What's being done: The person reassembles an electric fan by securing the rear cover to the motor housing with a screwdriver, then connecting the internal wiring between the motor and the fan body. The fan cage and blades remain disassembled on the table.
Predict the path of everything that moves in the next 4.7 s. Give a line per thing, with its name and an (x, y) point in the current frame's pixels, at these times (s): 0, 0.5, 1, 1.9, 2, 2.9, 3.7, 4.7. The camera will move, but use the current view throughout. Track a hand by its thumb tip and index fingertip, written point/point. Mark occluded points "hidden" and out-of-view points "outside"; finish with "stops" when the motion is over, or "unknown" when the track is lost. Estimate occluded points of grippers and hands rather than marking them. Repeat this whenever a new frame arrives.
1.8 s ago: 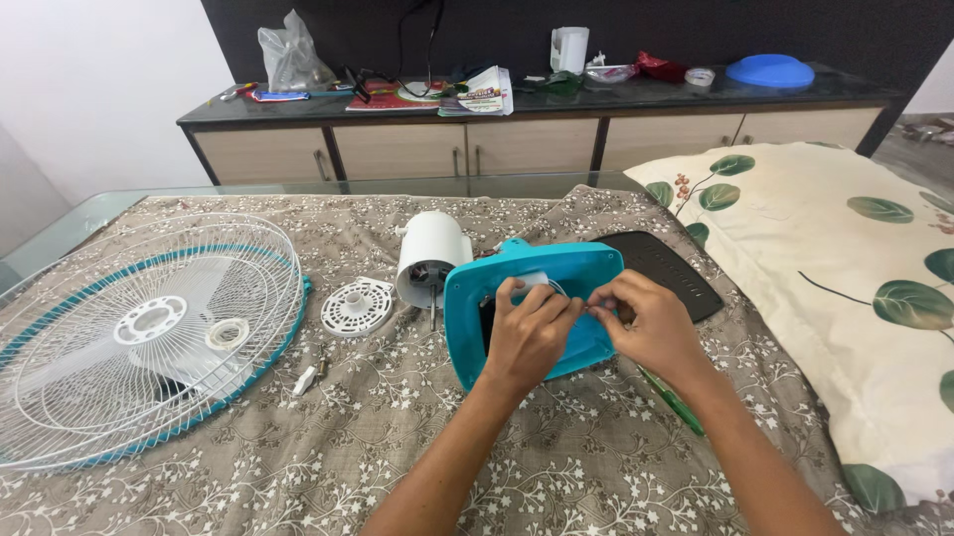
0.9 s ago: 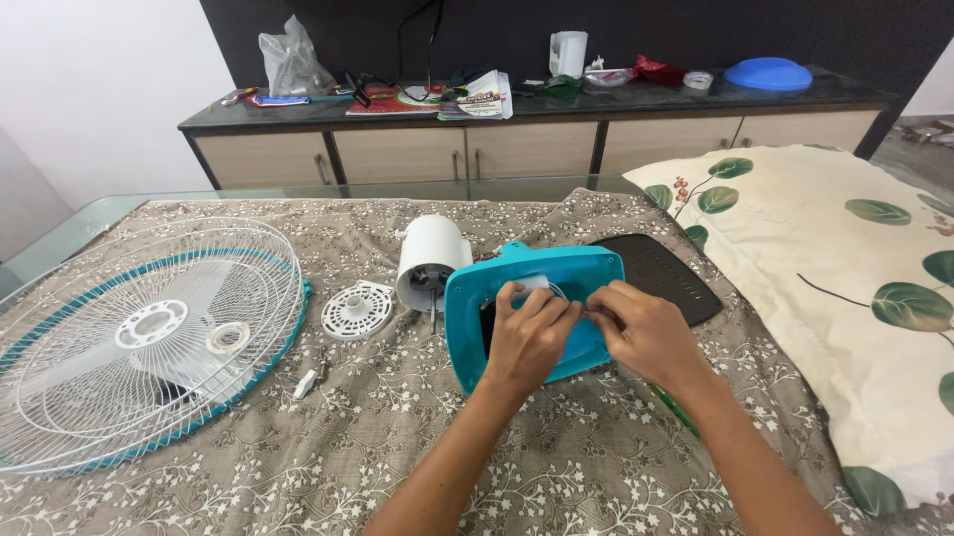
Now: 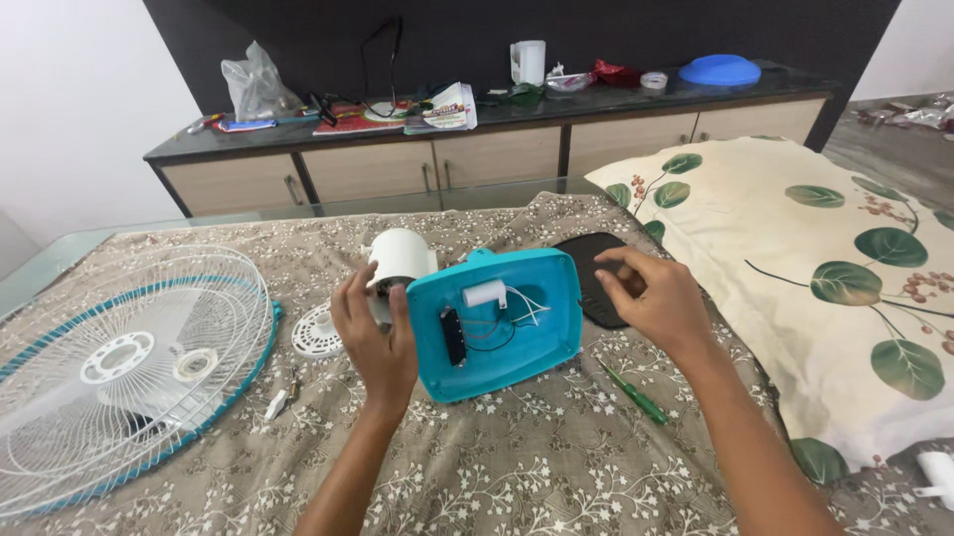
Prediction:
teal fan base with white motor: (495, 323) (491, 316) (490, 319) (500, 322) (505, 315) (498, 320) (470, 305) (494, 347)
black vented cover plate: (593, 274) (593, 274) (595, 273) (621, 274) (627, 271) (591, 265) (422, 387) (462, 327)
left hand: (401, 289)/(375, 266) (443, 351)/(402, 311) (433, 352)/(413, 321) (466, 269)/(464, 264) (445, 278)/(444, 270) (434, 344)/(442, 333) (431, 364)/(422, 333) (449, 355)/(421, 331)
right hand: (601, 279)/(602, 261) (624, 283)/(629, 285) (611, 336)/(618, 320) (636, 307)/(635, 296) (646, 301)/(645, 287) (671, 269)/(663, 251) (576, 279)/(564, 237) (554, 334)/(572, 298)

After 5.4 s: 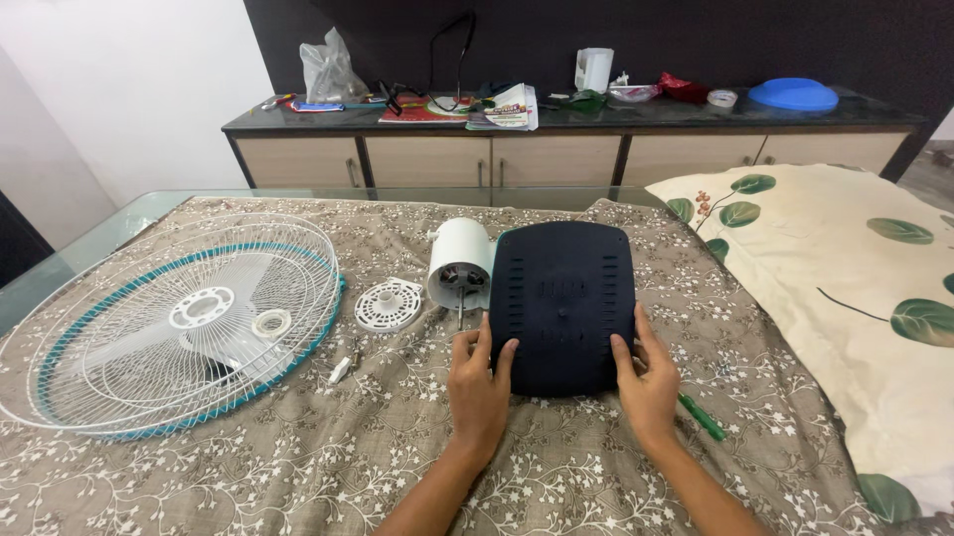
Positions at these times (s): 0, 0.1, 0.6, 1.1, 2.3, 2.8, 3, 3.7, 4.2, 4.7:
left hand: (512, 344)/(486, 314) (510, 344)/(487, 315) (504, 344)/(483, 311) (502, 341)/(485, 303) (501, 336)/(485, 300) (504, 337)/(477, 299) (502, 336)/(478, 305) (522, 263)/(499, 255) stops

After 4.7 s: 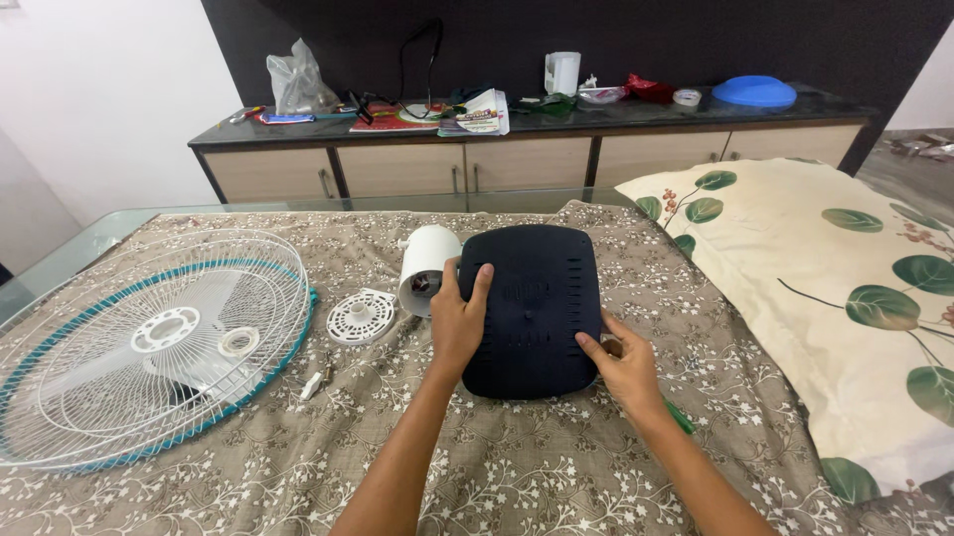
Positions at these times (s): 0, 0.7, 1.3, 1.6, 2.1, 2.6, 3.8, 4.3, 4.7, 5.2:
small silver screw: hidden hidden hidden hidden hidden (665, 310) (581, 230) stops
left hand: (488, 267)/(470, 261) (491, 279)/(472, 260) (501, 328)/(487, 315) stops
right hand: (577, 337)/(593, 306) (578, 337)/(593, 303) (625, 328)/(636, 324) (706, 354)/(708, 339) (700, 362)/(700, 351) (667, 316)/(668, 303) (586, 235)/(586, 223) (581, 245)/(578, 230) stops

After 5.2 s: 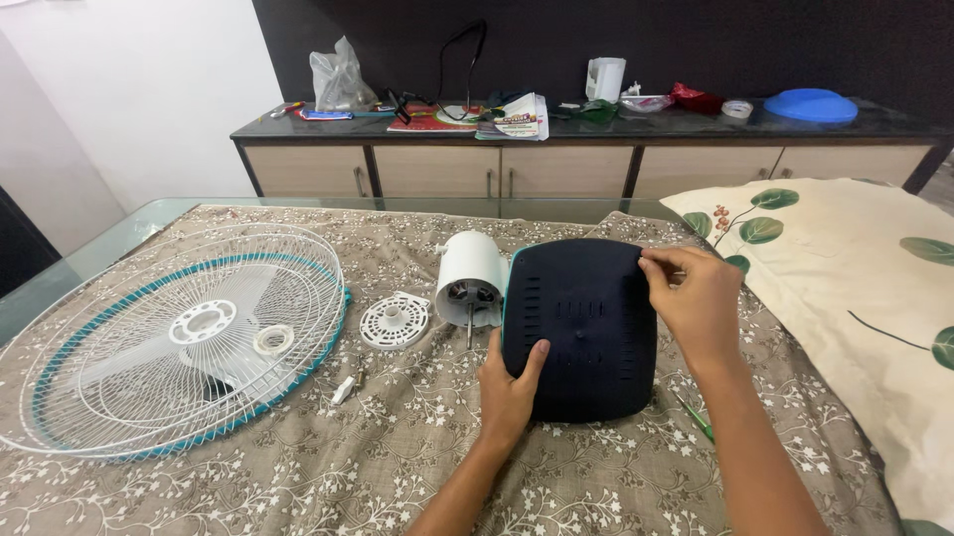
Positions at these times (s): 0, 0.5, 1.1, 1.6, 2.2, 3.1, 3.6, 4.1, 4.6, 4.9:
green screwdriver: (698, 421) (698, 421) (698, 421) (718, 455) (708, 272) (710, 266) (704, 264) (702, 265) (700, 267) (694, 270)
right hand: (644, 262)/(644, 249) (641, 264)/(646, 255) (711, 330)/(721, 330) (708, 443)/(729, 440) (693, 280)/(701, 254) (687, 278)/(684, 256) (685, 277)/(682, 254) (685, 278)/(682, 255) (683, 278)/(682, 255) (664, 273)/(676, 258)

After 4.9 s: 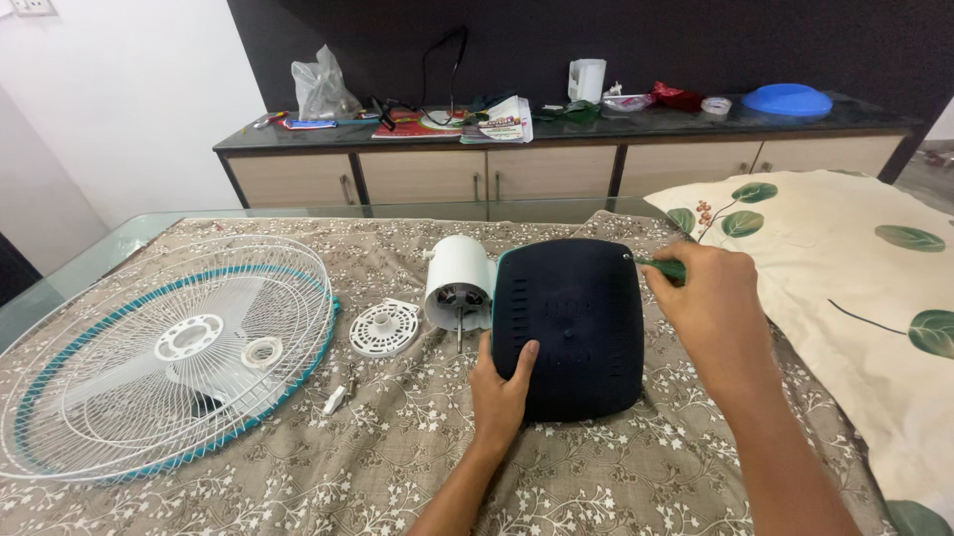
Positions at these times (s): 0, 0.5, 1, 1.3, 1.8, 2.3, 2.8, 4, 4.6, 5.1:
green screwdriver: (669, 268) (681, 274) (683, 263) (680, 264) (676, 261) (673, 269) (674, 269) (689, 264) (685, 267) (671, 267)
right hand: (646, 272)/(658, 256) (659, 262)/(678, 265) (660, 262)/(675, 255) (651, 255)/(676, 260) (671, 272)/(680, 253) (648, 263)/(668, 266) (652, 265)/(676, 253) (667, 257)/(683, 261) (663, 266)/(674, 258) (657, 274)/(662, 259)

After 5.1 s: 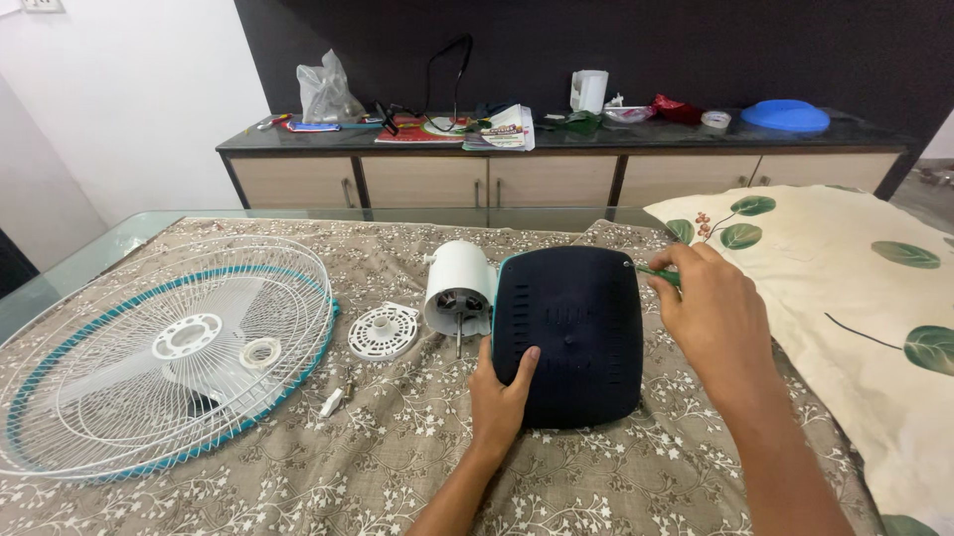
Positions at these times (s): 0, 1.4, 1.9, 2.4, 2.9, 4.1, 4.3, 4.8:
green screwdriver: (668, 277) (641, 271) (642, 274) (644, 274) hidden hidden hidden hidden
right hand: (653, 283)/(659, 268) (638, 274)/(663, 283) (648, 280)/(675, 292) (654, 283)/(663, 271) (663, 270)/(652, 264) (669, 266)/(646, 254) (677, 270)/(656, 263) (652, 270)/(669, 274)

